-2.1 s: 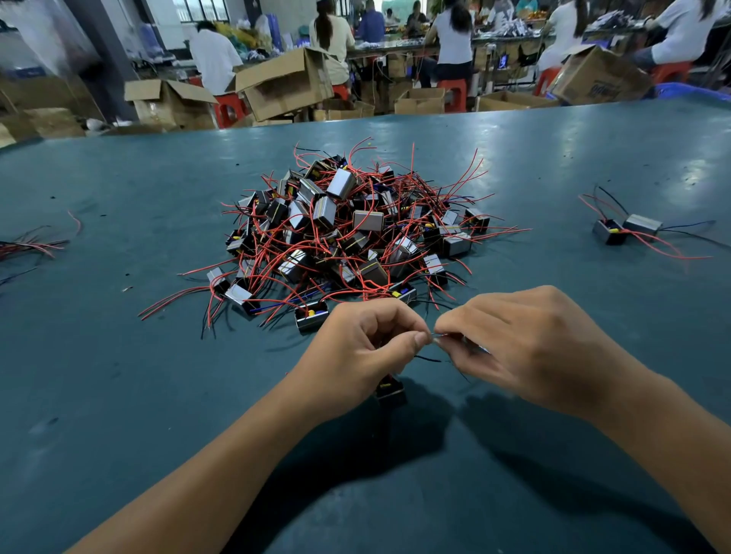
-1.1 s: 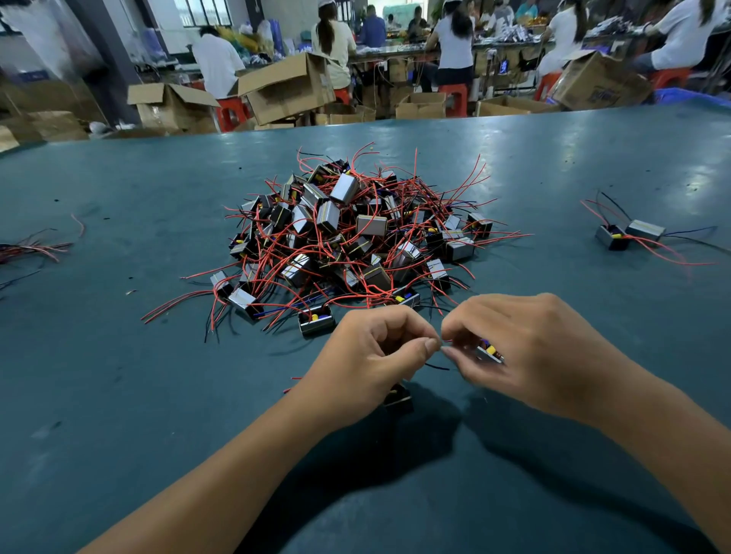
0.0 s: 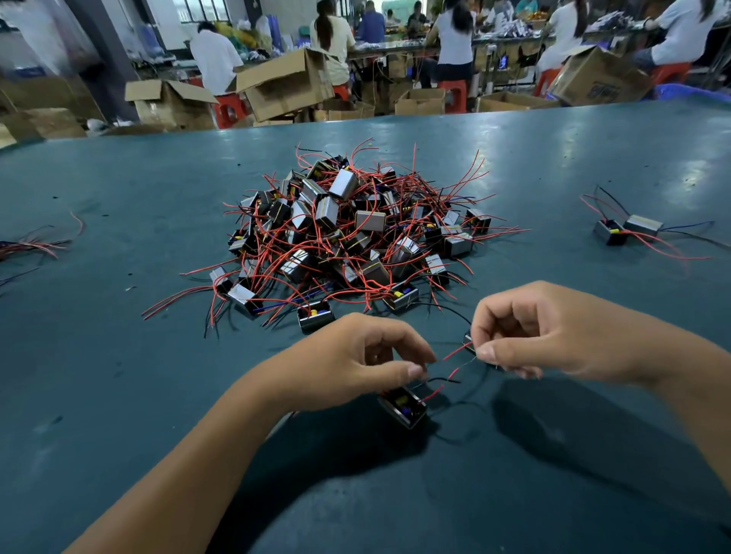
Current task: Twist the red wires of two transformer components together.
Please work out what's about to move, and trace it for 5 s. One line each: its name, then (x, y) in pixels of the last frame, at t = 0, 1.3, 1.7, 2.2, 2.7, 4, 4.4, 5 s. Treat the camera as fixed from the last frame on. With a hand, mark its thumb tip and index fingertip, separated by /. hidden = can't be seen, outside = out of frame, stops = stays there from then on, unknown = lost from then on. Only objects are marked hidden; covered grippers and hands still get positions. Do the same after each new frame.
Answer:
small black transformer with red and black wires: (403, 407) (377, 370) (381, 372) (379, 374) (385, 375) (387, 377) stops
left hand: (421, 366)/(431, 359) (381, 336)/(374, 332) (416, 316)/(407, 308) (406, 312)/(407, 320) (420, 318)/(422, 327) (421, 325)/(424, 331) (421, 323)/(422, 333) (426, 318)/(428, 324)
right hand: (473, 355)/(486, 358) (457, 344)/(457, 337) (434, 355)/(441, 359) (444, 310)/(441, 315) (438, 308)/(428, 316) (438, 299)/(432, 301) (435, 299)/(434, 302) (435, 299)/(439, 308)

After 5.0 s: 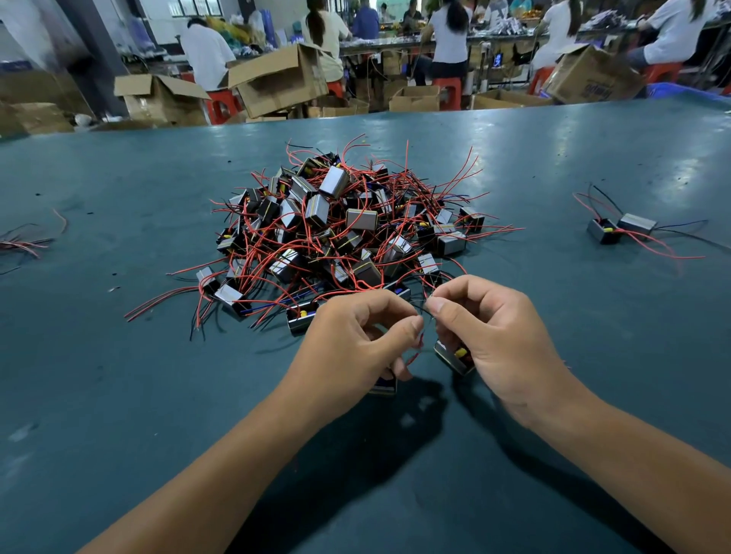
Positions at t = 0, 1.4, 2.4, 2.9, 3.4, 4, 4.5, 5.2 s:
small black transformer with red and black wires: (456, 356) hidden (463, 379) (465, 376) (463, 382) stops
left hand: (416, 320)/(419, 327) (404, 333)/(399, 336) (404, 320)/(406, 337) (405, 321)/(403, 313) (397, 324)/(395, 326) (417, 321)/(409, 335) (397, 327)/(409, 334) (405, 326)/(407, 317)
right hand: (426, 300)/(430, 310) (409, 350)/(414, 360) (420, 332)/(420, 342) (420, 331)/(423, 341) (414, 340)/(420, 352) (420, 328)/(426, 340) (424, 325)/(425, 336) (418, 332)/(420, 346)

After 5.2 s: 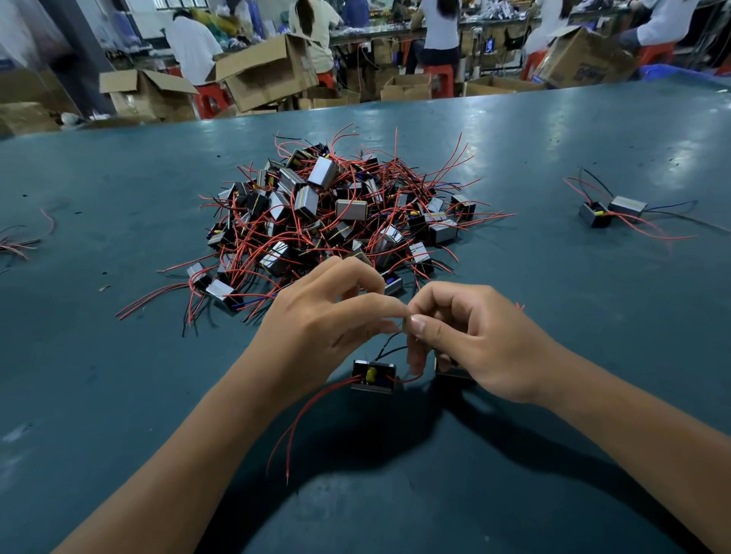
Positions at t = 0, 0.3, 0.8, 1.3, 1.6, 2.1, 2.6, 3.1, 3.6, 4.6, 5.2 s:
left hand: (395, 313)/(397, 304) (395, 311)/(388, 310) (399, 313)/(399, 336) (401, 318)/(398, 301) (399, 312)/(394, 306) (395, 309)/(391, 309) (398, 307)/(392, 312) (398, 308)/(408, 308) (400, 304)/(407, 294) (396, 307)/(394, 305) (405, 304)/(397, 318)
right hand: (408, 318)/(410, 331) (404, 321)/(409, 334) (408, 321)/(413, 325) (411, 312)/(416, 322) (409, 318)/(414, 325) (408, 319)/(413, 328) (408, 317)/(413, 322) (420, 300)/(425, 308) (414, 307)/(417, 315) (409, 315)/(414, 323) (413, 313)/(418, 320)

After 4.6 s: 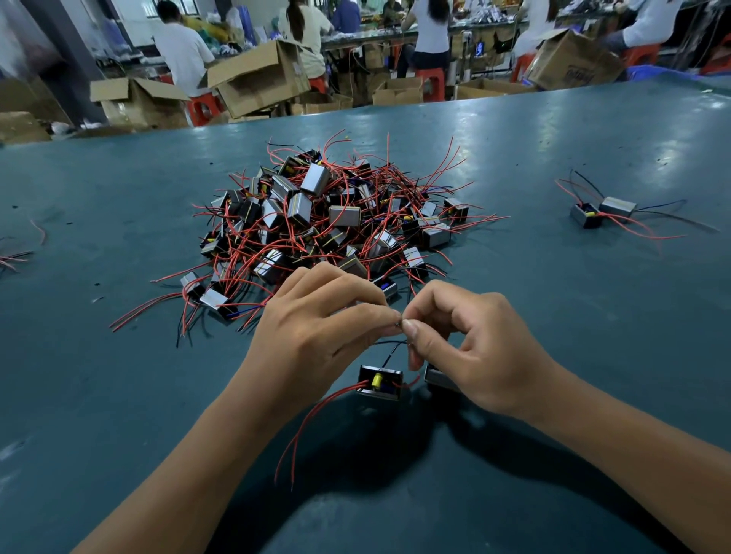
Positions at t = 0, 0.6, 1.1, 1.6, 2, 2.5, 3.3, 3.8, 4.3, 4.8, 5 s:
left hand: (391, 315)/(389, 312) (400, 312)/(393, 326) (410, 319)/(402, 322) (421, 331)/(404, 333) (395, 329)/(391, 339) (346, 320)/(375, 288) (356, 304)/(370, 312) (390, 310)/(388, 324) (381, 295)/(379, 315) (398, 315)/(396, 314) (398, 310)/(396, 314)
right hand: (405, 322)/(410, 331) (408, 321)/(413, 327) (413, 303)/(419, 314) (410, 307)/(408, 314) (420, 311)/(423, 319) (431, 297)/(423, 313) (413, 334)/(403, 336) (406, 332)/(411, 336) (404, 320)/(413, 331) (409, 315)/(418, 319) (406, 313)/(410, 317)

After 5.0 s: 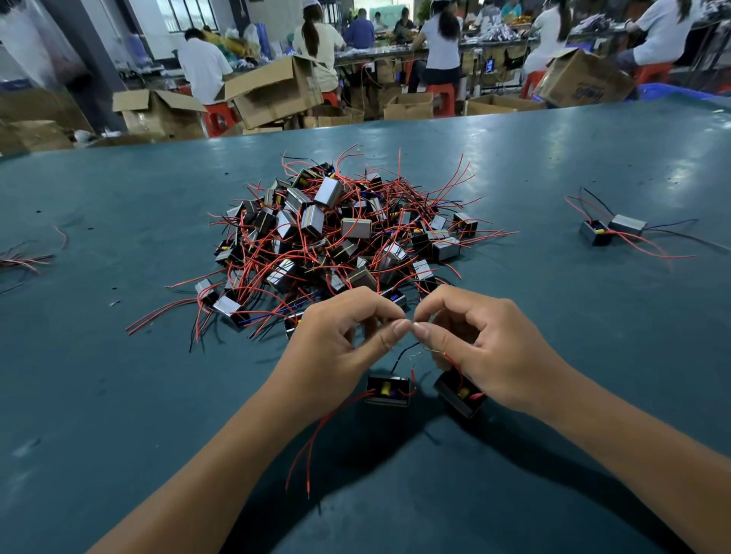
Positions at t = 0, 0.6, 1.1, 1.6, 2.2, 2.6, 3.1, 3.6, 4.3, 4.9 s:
small black transformer with red and black wires: (388, 391) (388, 391) (382, 380) (387, 379) (400, 391) (404, 393) (410, 393) (409, 395) (409, 401) (409, 405)
small black transformer with red and black wires: (460, 393) (477, 388) (483, 385) (479, 391) (470, 392) (464, 390) (466, 387) (467, 386) (467, 392) (466, 397)
left hand: (407, 322)/(404, 325) (398, 315)/(396, 320) (391, 336)/(398, 327) (381, 320)/(379, 326) (403, 325)/(397, 335) (406, 329)/(398, 341) (415, 332)/(406, 339) (415, 325)/(407, 301) (399, 325)/(410, 323) (399, 336)/(399, 336)
right hand: (414, 326)/(418, 329) (426, 321)/(435, 330) (432, 315)/(435, 328) (428, 313)/(429, 323) (417, 312)/(413, 320) (415, 315)/(413, 325) (417, 315)/(420, 325) (416, 315)/(419, 327) (404, 348)/(412, 356) (408, 361)/(413, 368)

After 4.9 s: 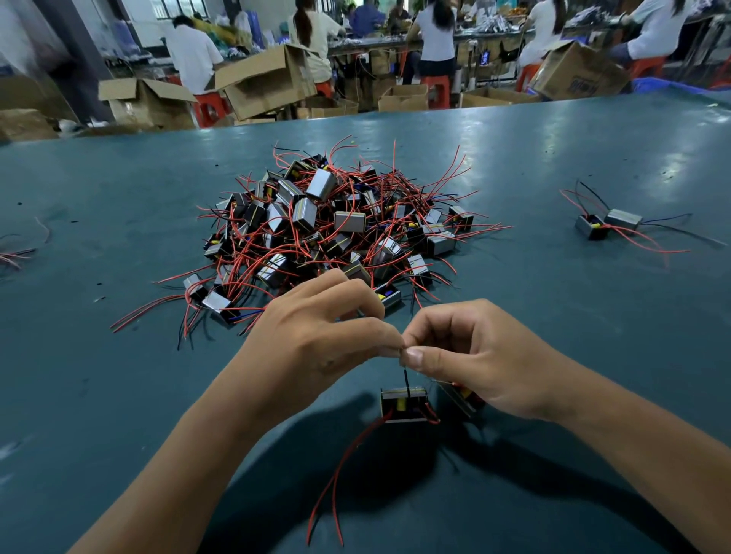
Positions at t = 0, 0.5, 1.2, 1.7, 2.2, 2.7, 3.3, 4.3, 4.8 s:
left hand: (394, 333)/(394, 333) (392, 359)/(389, 353) (399, 337)/(397, 347) (396, 326)/(408, 318) (398, 332)/(393, 331) (402, 329)/(398, 341) (394, 325)/(394, 321) (395, 332)/(388, 336) (392, 349)/(394, 362)
right hand: (403, 359)/(408, 366) (398, 364)/(403, 372) (401, 341)/(411, 354) (401, 341)/(412, 352) (403, 350)/(408, 358) (404, 333)/(414, 344) (404, 344)/(412, 353) (403, 347)/(410, 355) (401, 353)/(404, 358)

